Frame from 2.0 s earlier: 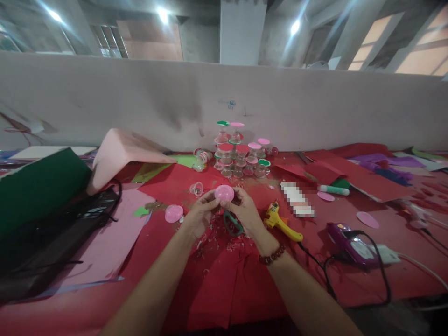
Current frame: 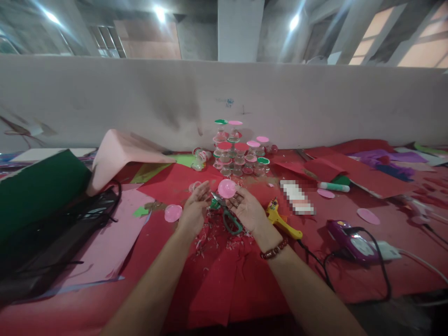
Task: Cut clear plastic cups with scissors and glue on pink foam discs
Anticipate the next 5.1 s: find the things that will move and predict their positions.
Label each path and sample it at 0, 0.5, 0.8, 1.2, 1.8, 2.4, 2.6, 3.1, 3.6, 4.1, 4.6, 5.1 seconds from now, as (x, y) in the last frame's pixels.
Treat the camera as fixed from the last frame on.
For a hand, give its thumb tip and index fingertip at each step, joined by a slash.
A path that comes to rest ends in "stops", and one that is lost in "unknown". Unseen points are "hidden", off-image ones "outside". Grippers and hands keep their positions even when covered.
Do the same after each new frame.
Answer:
clear plastic cup with pink disc: (227, 189) (222, 191) (221, 194) (222, 197) (223, 197) (220, 195) (221, 195) (220, 193) (216, 191) (219, 193) (217, 190) (225, 193)
left hand: (213, 202)/(210, 183) (215, 194)/(213, 192) (214, 193)/(214, 192) (215, 195)/(217, 192) (217, 195)/(219, 192) (223, 201)/(221, 190) (223, 201)/(221, 190) (216, 194)/(216, 192) (221, 199)/(216, 189) (213, 200)/(223, 198) (216, 201)/(220, 195) (222, 202)/(220, 187)
right hand: (236, 186)/(234, 187) (227, 195)/(226, 191) (231, 193)/(229, 190) (230, 195)/(228, 193) (231, 194)/(227, 193) (230, 195)/(226, 194) (230, 196)/(226, 196) (229, 197)/(225, 195) (239, 188)/(236, 189) (227, 194)/(228, 204) (226, 198)/(224, 195) (232, 192)/(233, 191)

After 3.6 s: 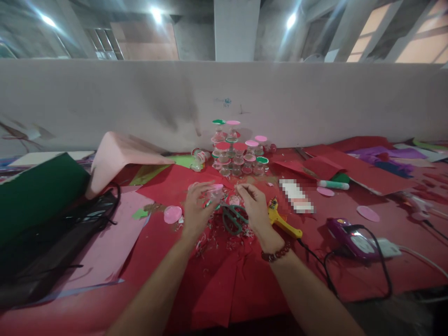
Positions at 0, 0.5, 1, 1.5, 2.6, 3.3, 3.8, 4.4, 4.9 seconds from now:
clear plastic cup with pink disc: (215, 191) (217, 193) (215, 190) (224, 193) (223, 196) stops
left hand: (220, 200)/(215, 190) (212, 201)/(221, 198) (215, 201)/(219, 196) (221, 203)/(218, 187) (216, 194)/(218, 189) (213, 192)/(218, 195) (207, 190)/(210, 198) (206, 190)/(212, 193) (221, 201)/(220, 189)
right hand: (237, 188)/(235, 189) (225, 195)/(227, 205) (225, 198)/(223, 195) (230, 193)/(231, 191) (230, 193)/(230, 193) (228, 194)/(226, 191) (229, 194)/(230, 192) (222, 199)/(224, 193) (227, 193)/(224, 190)

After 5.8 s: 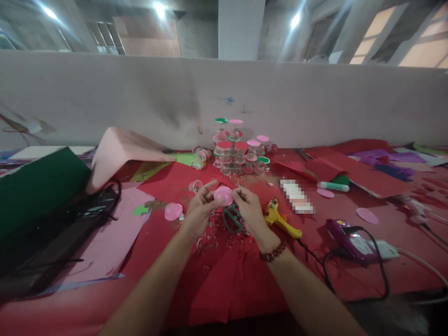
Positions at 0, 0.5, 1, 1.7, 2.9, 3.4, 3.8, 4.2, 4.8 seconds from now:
clear plastic cup with pink disc: (223, 196) (225, 198) (222, 196) (223, 195) (223, 199) (221, 199) (220, 199) (233, 189) (222, 196)
left hand: (223, 199)/(218, 184) (219, 196)/(217, 202) (216, 193)/(214, 202) (217, 196)/(214, 202) (219, 195)/(218, 197) (217, 194)/(215, 200) (215, 195)/(212, 202) (215, 194)/(215, 186) (220, 198)/(222, 189)
right hand: (230, 192)/(230, 197) (232, 192)/(231, 195) (230, 192)/(229, 197) (232, 190)/(229, 195) (229, 193)/(225, 197) (227, 195)/(225, 196) (228, 194)/(227, 195) (240, 188)/(242, 189) (235, 189)/(231, 193)

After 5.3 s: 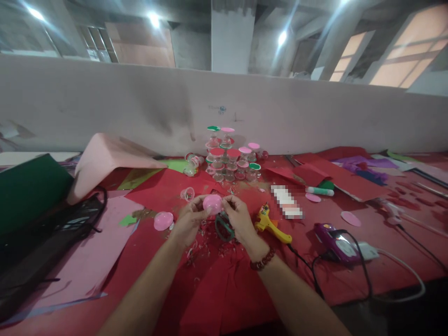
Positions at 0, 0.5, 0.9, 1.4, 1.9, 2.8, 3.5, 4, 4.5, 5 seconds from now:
left hand: (213, 209)/(212, 196) (209, 203)/(208, 193) (207, 204)/(204, 190) (212, 206)/(207, 196) (218, 213)/(214, 203) (209, 201)/(209, 192) (208, 200)/(214, 190) (214, 204)/(214, 197) (213, 204)/(213, 198) (215, 204)/(218, 205)
right hand: (221, 201)/(220, 204) (224, 201)/(220, 200) (225, 199)/(219, 198) (217, 204)/(213, 200) (222, 201)/(218, 204) (219, 203)/(218, 204) (213, 205)/(216, 198) (223, 198)/(215, 199) (218, 204)/(213, 198) (217, 203)/(216, 207)

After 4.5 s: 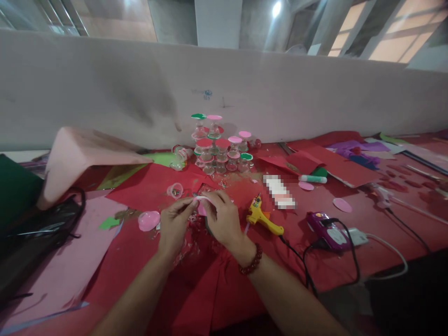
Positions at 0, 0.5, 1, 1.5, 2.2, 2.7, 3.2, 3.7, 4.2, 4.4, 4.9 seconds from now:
clear plastic cup with pink disc: (202, 205) (201, 209) (202, 207) (201, 201) (197, 205) (193, 204) (196, 206) (194, 202) (198, 200) (186, 196) (180, 193)
green-handled scissors: (207, 226) (207, 226) (207, 226) (207, 226) (207, 226) (207, 226) (207, 226) (207, 226) (207, 226) (207, 226) (207, 216)
left hand: (199, 203)/(199, 196) (201, 202)/(206, 203) (199, 200)/(206, 195) (204, 204)/(199, 185) (198, 205)/(197, 194) (199, 203)/(196, 190) (200, 204)/(199, 190) (196, 203)/(190, 182) (195, 201)/(196, 191) (186, 196)/(182, 193) (174, 193)/(174, 185)
right hand: (204, 202)/(199, 196) (204, 201)/(204, 204) (209, 199)/(205, 202) (207, 196)/(206, 206) (205, 203)/(207, 213) (212, 197)/(209, 203) (206, 200)/(209, 210) (216, 193)/(216, 206) (207, 200)/(209, 201) (209, 206)/(212, 207) (218, 218)/(215, 208)

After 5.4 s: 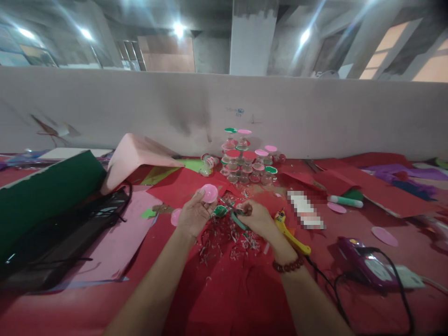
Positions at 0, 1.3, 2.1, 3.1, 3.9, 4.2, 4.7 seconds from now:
green-handled scissors: (237, 214) (239, 207) (234, 207) (231, 207) (234, 208) stops
left hand: (204, 192)/(205, 189) (217, 199)/(211, 192) (215, 200)/(211, 191) (208, 201)/(207, 199) (205, 198)/(203, 195) (203, 197)/(203, 186) (208, 197)/(206, 187)
right hand: (238, 218)/(239, 211) (230, 210)/(234, 198) (229, 212)/(234, 197) (231, 216)/(230, 198) (228, 215)/(227, 200) (228, 216)/(226, 206) (233, 215)/(232, 211)

